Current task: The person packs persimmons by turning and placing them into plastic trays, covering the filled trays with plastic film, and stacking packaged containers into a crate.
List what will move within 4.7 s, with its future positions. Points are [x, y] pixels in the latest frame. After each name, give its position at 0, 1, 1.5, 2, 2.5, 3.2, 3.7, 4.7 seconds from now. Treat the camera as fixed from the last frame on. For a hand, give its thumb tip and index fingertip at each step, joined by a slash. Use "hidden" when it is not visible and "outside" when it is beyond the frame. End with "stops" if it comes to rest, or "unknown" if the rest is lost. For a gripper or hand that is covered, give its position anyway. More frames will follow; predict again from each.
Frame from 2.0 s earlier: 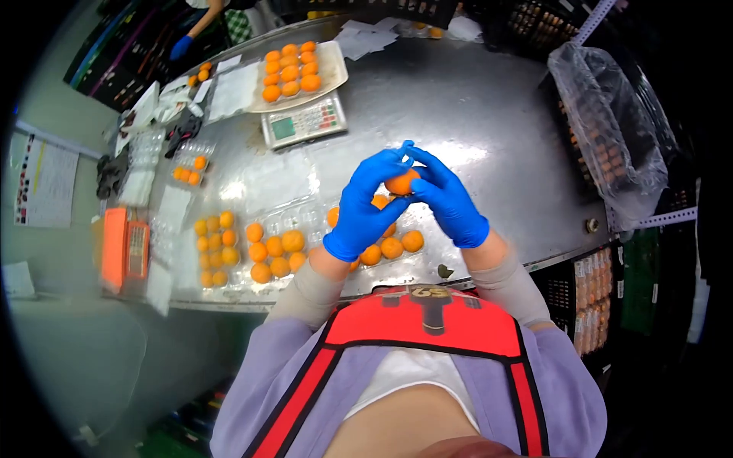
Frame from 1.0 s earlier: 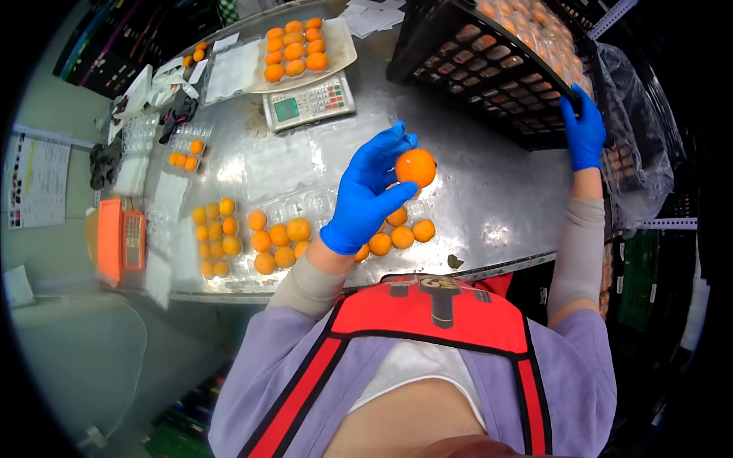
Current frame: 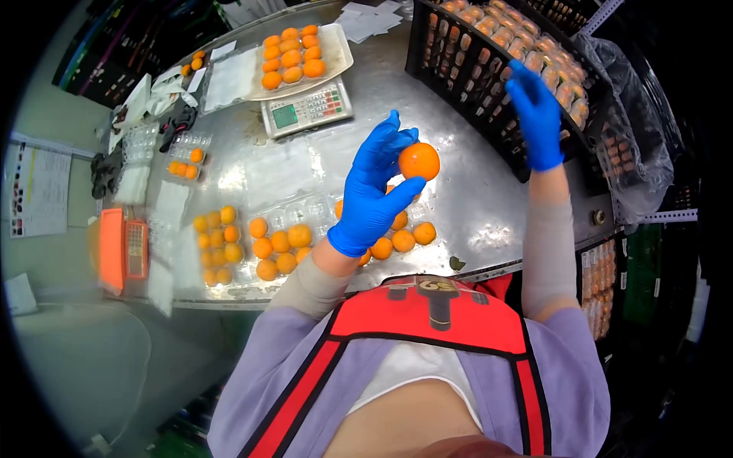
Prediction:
deep orange persimmon: [418, 161] [468, 164] [466, 169] [457, 162] [464, 167] [460, 164] [463, 166] [458, 173]
left hand: [420, 185]/[398, 125] [431, 152]/[431, 149] [466, 180]/[461, 139] [441, 143]/[466, 155] [440, 149]/[463, 166] [464, 185]/[462, 145] [465, 182]/[464, 149] [435, 160]/[433, 127]
right hand: [509, 84]/[512, 66] [462, 179]/[481, 151] [458, 183]/[488, 156] [462, 185]/[492, 146] [466, 177]/[492, 145] [488, 174]/[496, 151] [461, 184]/[484, 152] [454, 188]/[472, 156]

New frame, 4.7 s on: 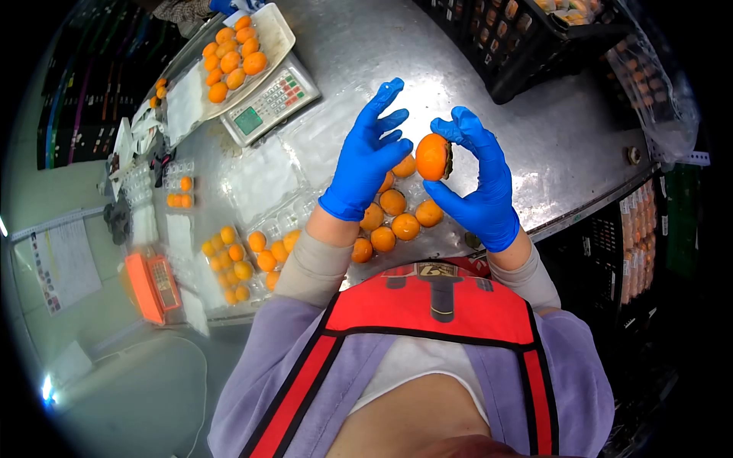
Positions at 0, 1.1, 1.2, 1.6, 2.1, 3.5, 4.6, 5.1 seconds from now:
deep orange persimmon: [433, 157] [439, 156] [439, 155] [428, 143] [440, 154] [431, 138] [486, 162] [486, 162]
left hand: [405, 139]/[395, 93] [437, 184]/[437, 128] [437, 181]/[435, 127] [434, 165]/[424, 116] [447, 173]/[444, 128] [435, 168]/[420, 111] [394, 183]/[391, 151] [302, 215]/[294, 201]
right hand: [434, 176]/[446, 129] [447, 176]/[451, 118] [451, 175]/[448, 122] [447, 162]/[445, 125] [451, 145]/[449, 129] [467, 122]/[437, 114] [447, 162]/[441, 158] [427, 175]/[425, 174]

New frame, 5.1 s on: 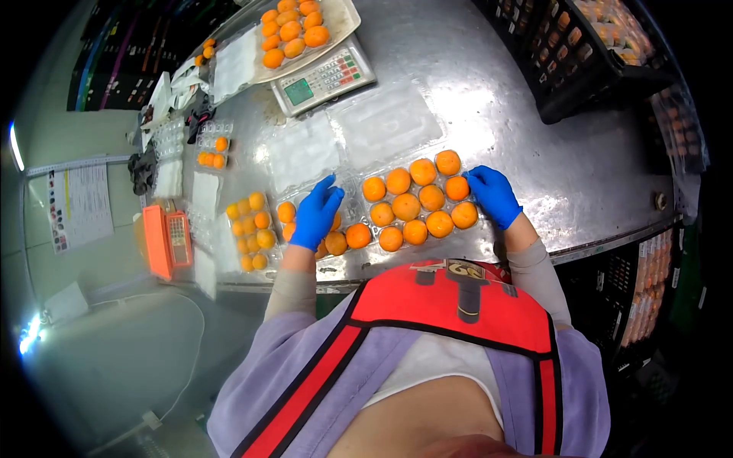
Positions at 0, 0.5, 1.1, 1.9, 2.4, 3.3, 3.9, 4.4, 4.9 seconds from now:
full clear clamshell tray of persimmons: [293, 29] [293, 29] [293, 29] [293, 29] [293, 29] [288, 23] [296, 19] [321, 18] [342, 33]
left hand: [340, 194]/[333, 178] [321, 134]/[315, 120] [256, 79]/[269, 79] [238, 94]/[248, 95] [264, 74]/[280, 71] [264, 48]/[276, 46] [280, 32]/[292, 30] [305, 40]/[315, 29] [328, 65]/[343, 47]
right hand: [469, 178]/[466, 177] [536, 170]/[533, 171] [538, 171]/[534, 170] [538, 172]/[534, 170] [538, 171]/[534, 170] [538, 172]/[533, 170] [538, 172]/[534, 171] [538, 173]/[533, 172] [496, 97]/[493, 81]

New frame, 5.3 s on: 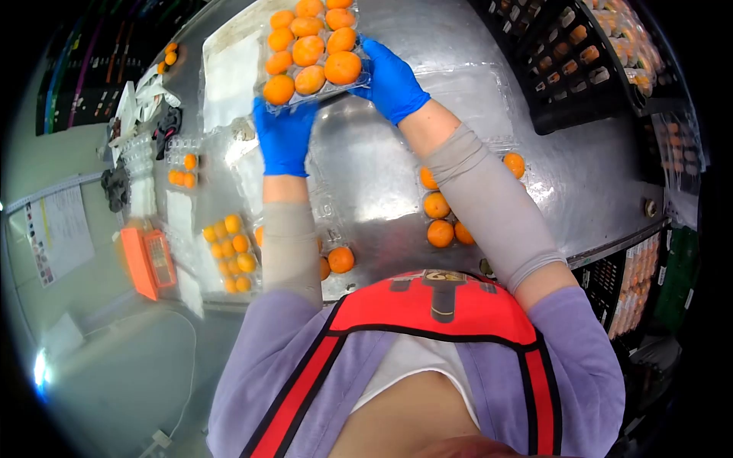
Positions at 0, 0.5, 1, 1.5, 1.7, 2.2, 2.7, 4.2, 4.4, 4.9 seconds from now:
deep orange persimmon: [515, 194] [515, 194] [515, 194] [515, 194] [515, 194] [516, 194] [514, 209] [502, 211] [502, 211] [498, 208]
full clear clamshell tray of persimmons: [308, 50] [384, 37] [403, 27] [391, 18] stops
left hand: [255, 100]/[281, 84] [282, 72]/[274, 55] [366, 48]/[347, 34] [360, 39]/[337, 22] [359, 43]/[337, 39] [429, 146]/[421, 115] [503, 211]/[511, 171] [491, 227]/[498, 181] [497, 246]/[507, 189] [498, 240]/[505, 187]
right hand: [365, 41]/[351, 40] [444, 49]/[434, 39] [440, 23]/[432, 23] [526, 102]/[513, 88] [551, 186]/[552, 167] [516, 204]/[527, 181] [508, 230]/[536, 190] [491, 237]/[511, 199] [494, 236]/[508, 200] [520, 219]/[499, 196]

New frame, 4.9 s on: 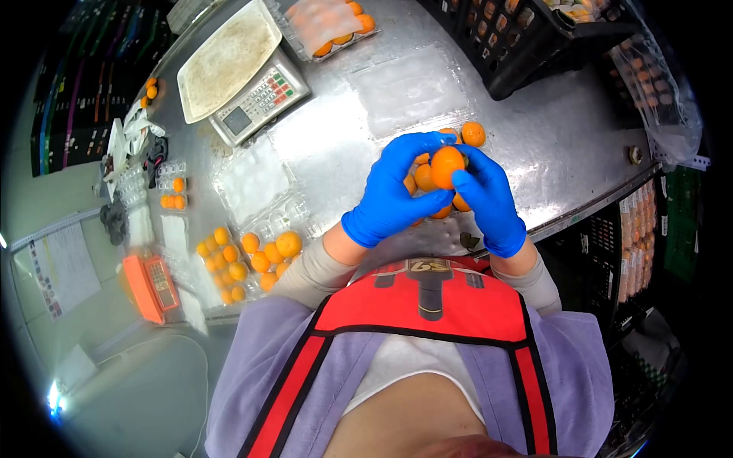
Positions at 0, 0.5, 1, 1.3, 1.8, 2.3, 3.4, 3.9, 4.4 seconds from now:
deep orange persimmon: [448, 167] [456, 174] [457, 174] [459, 174] [481, 162] [483, 161] [248, 85] [223, 61] hidden
full clear clamshell tray of persimmons: [438, 175] [438, 175] [438, 175] [438, 175] [438, 175] [438, 175] [228, 142] [216, 96] [217, 73]
left hand: [452, 197]/[445, 142] [456, 204]/[454, 154] [456, 204]/[458, 153] [461, 200]/[463, 151] [479, 178]/[488, 145] [372, 158]/[360, 141] [185, 190]/[181, 193] [192, 142]/[193, 144] [208, 114]/[205, 112]
right hand: [465, 169]/[444, 154] [491, 151]/[453, 154] [484, 161]/[458, 159] [512, 143]/[503, 139] [507, 169]/[500, 163] [508, 196]/[501, 191] [309, 78]/[299, 81] [254, 47]/[254, 50] [320, 23]/outside

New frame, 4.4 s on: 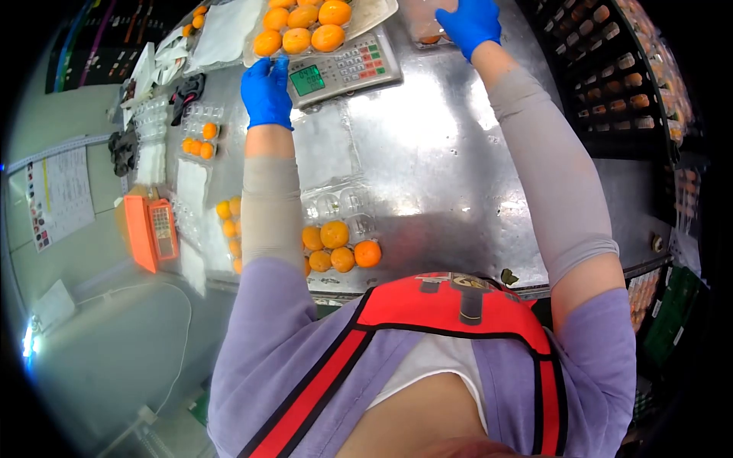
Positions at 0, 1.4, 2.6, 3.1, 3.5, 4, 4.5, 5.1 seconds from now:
partly filled clear clamshell tray of persimmons: [328, 235] [328, 235] [357, 227] [498, 199] [499, 198] [501, 197] [539, 201] [539, 200]
yellow-orange persimmon: [320, 260] [320, 260] [349, 253] [483, 227] [483, 225] [486, 225] [528, 229] [530, 230]
left hand: [277, 63]/[272, 59] [228, 147]/[223, 144] [302, 193]/[288, 182] [441, 164]/[439, 142] [415, 174]/[412, 158] [456, 237]/[446, 204] [493, 232]/[484, 214] [476, 230]/[473, 213]
right hand: [443, 12]/outside [465, 58]/[466, 32] [407, 213]/[410, 205] [544, 198]/[545, 199] [560, 208]/[558, 202] [550, 223]/[552, 213] [562, 231]/[575, 216] [528, 242]/[547, 221]

